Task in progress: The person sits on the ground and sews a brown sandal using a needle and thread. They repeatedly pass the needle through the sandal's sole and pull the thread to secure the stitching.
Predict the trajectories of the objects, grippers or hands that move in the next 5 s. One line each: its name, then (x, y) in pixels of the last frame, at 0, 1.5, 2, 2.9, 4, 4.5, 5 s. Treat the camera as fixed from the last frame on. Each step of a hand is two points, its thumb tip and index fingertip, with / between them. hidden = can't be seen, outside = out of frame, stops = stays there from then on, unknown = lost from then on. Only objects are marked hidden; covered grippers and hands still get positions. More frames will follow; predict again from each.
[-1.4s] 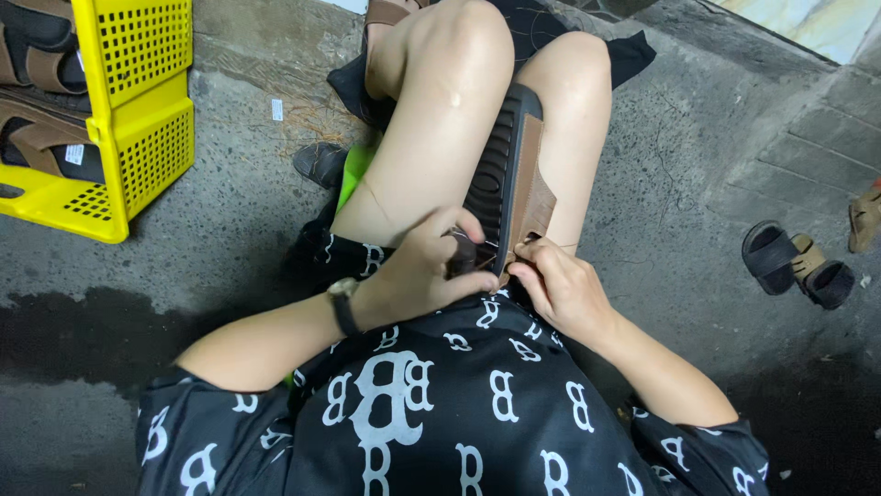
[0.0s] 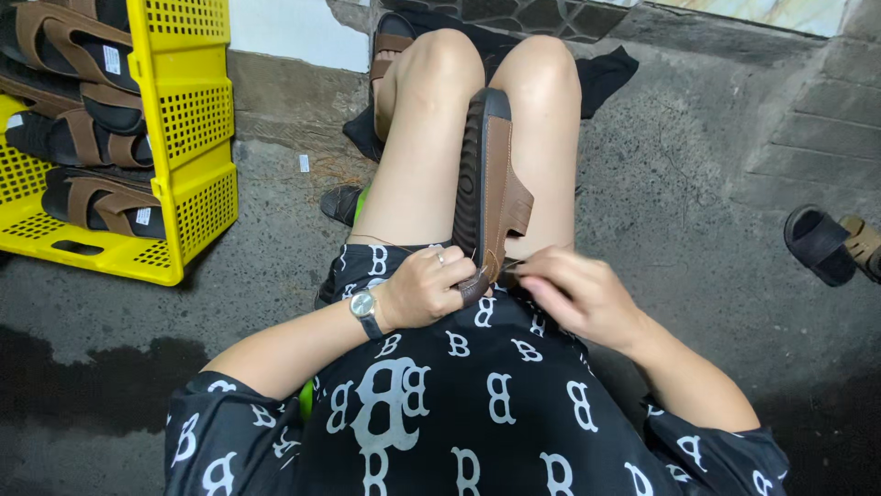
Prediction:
wooden-handled sewing awl: (520, 270) (532, 265) (512, 245) (519, 248) (515, 271) (532, 270) (810, 195)
tan sewing thread: (493, 262) (474, 251) (462, 242) (471, 268) (496, 259) (507, 257) (634, 222)
left hand: (481, 287)/(457, 294) (472, 262)/(440, 230) (463, 228)/(434, 204) (467, 267)/(481, 247) (478, 271)/(452, 287) (486, 275)/(465, 273) (478, 278)/(467, 248)
right hand: (523, 283)/(512, 274) (512, 268)/(502, 252) (522, 260)/(497, 240) (513, 265)/(512, 247) (527, 275)/(515, 263) (535, 271)/(531, 263) (813, 192)/(807, 178)

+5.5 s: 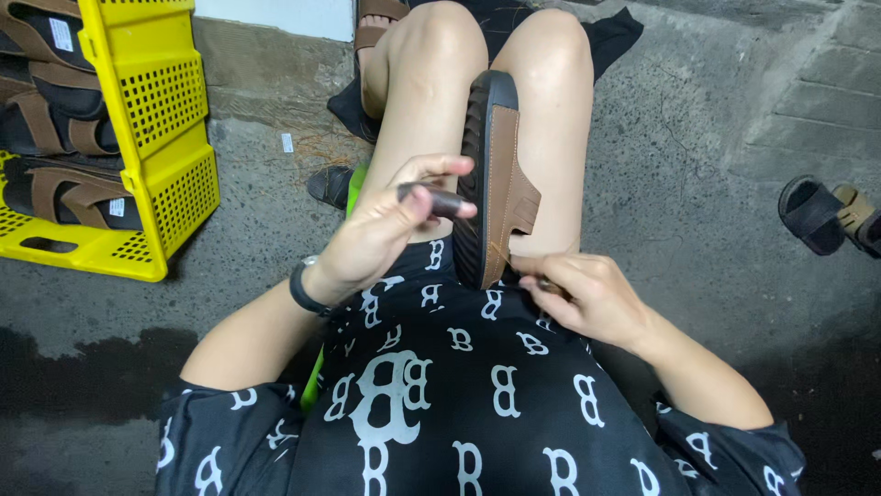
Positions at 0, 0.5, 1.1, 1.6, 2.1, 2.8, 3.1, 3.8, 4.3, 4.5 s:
wooden-handled sewing awl: (546, 285) (546, 261) (545, 244) (542, 243) (526, 237) (600, 248) (531, 251) (544, 266) (557, 255) (550, 248)
tan sewing thread: (498, 255) (479, 248) (468, 238) (472, 239) (481, 248) (516, 236) (508, 246) (491, 242) (479, 239) (479, 237)
left hand: (453, 217)/(472, 234) (472, 250)/(447, 227) (481, 251)/(468, 182) (490, 256)/(482, 198) (479, 266)/(476, 251) (506, 253)/(497, 228) (503, 263)/(483, 272) (464, 231)/(470, 250) (470, 246)/(447, 225) (478, 245)/(435, 222)
right hand: (519, 279)/(517, 270) (517, 260)/(509, 256) (531, 258)/(511, 232) (536, 258)/(511, 237) (520, 254)/(521, 237) (588, 264)/(563, 240) (538, 262)/(527, 248) (525, 277)/(527, 219) (528, 257)/(520, 250) (525, 250)/(519, 247)

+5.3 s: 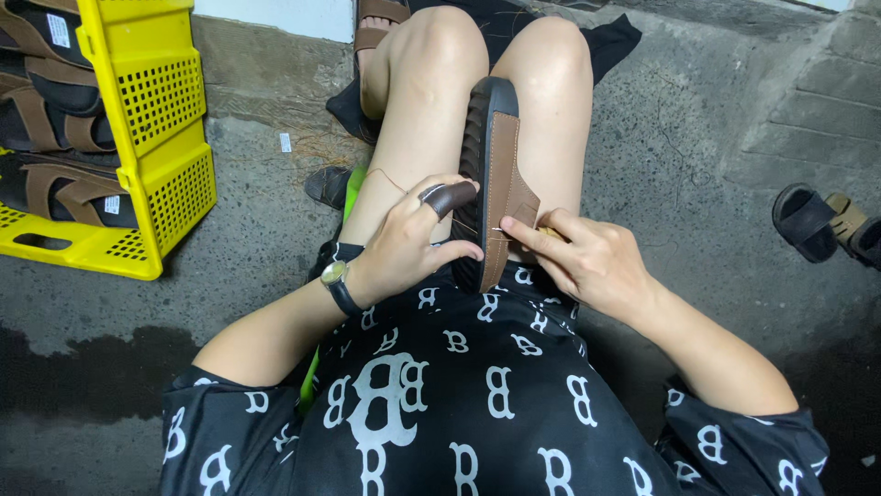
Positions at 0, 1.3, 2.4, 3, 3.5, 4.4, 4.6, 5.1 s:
brown sandal with black sole: (491, 185) (506, 197) (494, 197) (497, 202) (501, 186) (493, 199) stops
wooden-handled sewing awl: (548, 233) (532, 234) (583, 236) (558, 243) (535, 249) (523, 249) (550, 265) (562, 265)
tan sewing thread: (475, 229) (472, 238) (522, 234) (509, 250) (510, 246) (490, 237) (497, 248) (489, 248)
left hand: (485, 250)/(476, 187) (489, 267)/(460, 260) (502, 254)/(487, 226) (506, 287)/(481, 279) (500, 263)/(473, 255) (475, 249)/(440, 257) (463, 223)/(465, 237) (477, 255)/(445, 244)
right hand: (535, 247)/(510, 226) (525, 256)/(531, 240) (597, 265)/(552, 228) (601, 233)/(606, 223) (543, 258)/(538, 244) (517, 265)/(508, 241) (535, 268)/(529, 262) (541, 258)/(520, 253)

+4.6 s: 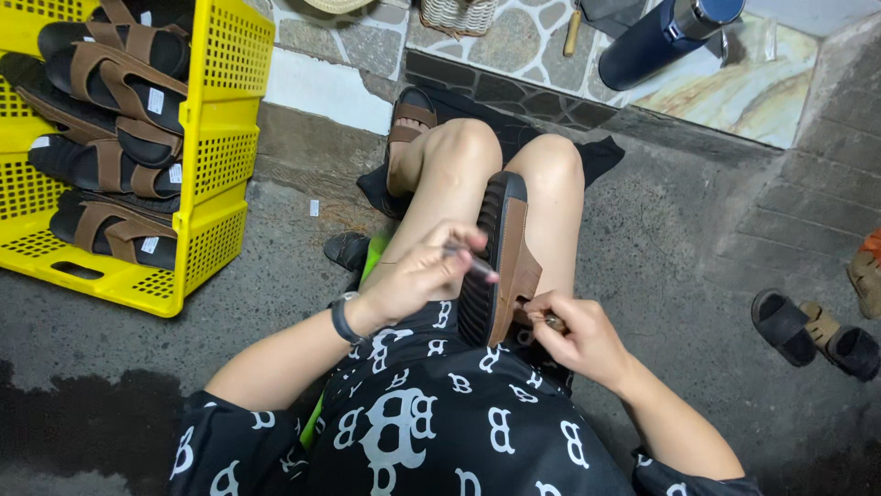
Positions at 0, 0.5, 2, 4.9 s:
brown sandal with black sole: (497, 259) (500, 257) (508, 254) (487, 242)
wooden-handled sewing awl: (546, 320) (557, 318) (551, 294) hidden
left hand: (479, 269)/(478, 285) (485, 303)/(458, 293) (503, 313)/(498, 235) (474, 280)/(468, 232)
right hand: (533, 321)/(528, 315) (539, 311)/(522, 304) (542, 305)/(522, 285) (696, 264)/(695, 249)

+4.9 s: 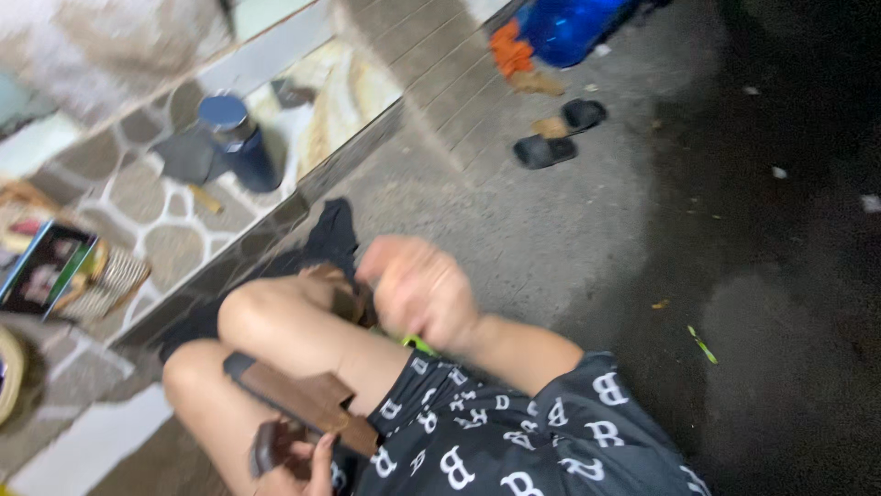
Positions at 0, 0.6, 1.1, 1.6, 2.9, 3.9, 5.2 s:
brown sandal with black sole: (303, 404) (295, 397) (285, 404) (285, 411) (294, 405) (291, 413) (291, 412)
wooden-handled sewing awl: hidden (362, 398) (344, 392) (330, 387) (335, 388) hidden (356, 387)
tan sewing thread: hidden (324, 412) (315, 426) (297, 435) (291, 441) (332, 407) (308, 429)
left hand: (329, 434)/(280, 419) (235, 446)/(266, 413) (316, 439)/(289, 444) (201, 473)/(203, 467) (297, 460)/(302, 437) (321, 417)/(312, 409) (204, 466)/(251, 428)
right hand: (379, 284)/(365, 280) (353, 408)/(333, 409) (328, 412)/(323, 419) (347, 390)/(323, 389) (343, 400)/(330, 395) (366, 380)/(346, 386) (342, 403)/(333, 406)

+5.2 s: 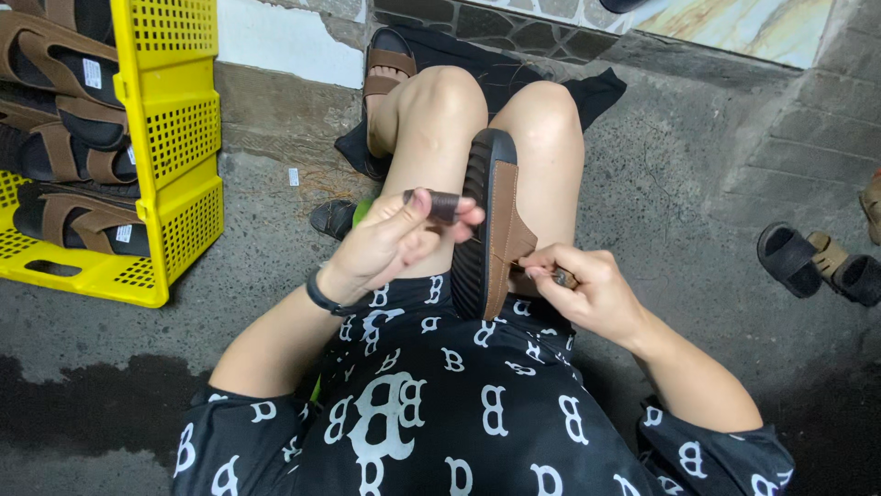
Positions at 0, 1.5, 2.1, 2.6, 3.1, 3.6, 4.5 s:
wooden-handled sewing awl: (555, 274) (538, 240) (511, 235) (504, 239) (528, 273) (777, 154) (553, 247)
tan sewing thread: (498, 258) (472, 238) (473, 249) (476, 238) (509, 269) (632, 160) (491, 239)
left hand: (424, 190)/(469, 204) (487, 259)/(480, 196) (469, 263)/(473, 249) (474, 257)/(468, 214) (511, 258)/(496, 258) (506, 291)/(473, 260) (481, 254)/(444, 236)
right hand: (529, 269)/(522, 263) (541, 259)/(513, 237) (514, 254)/(512, 242) (510, 255)/(502, 238) (549, 291)/(528, 275) (771, 151)/(776, 151) (525, 246)/(518, 243)

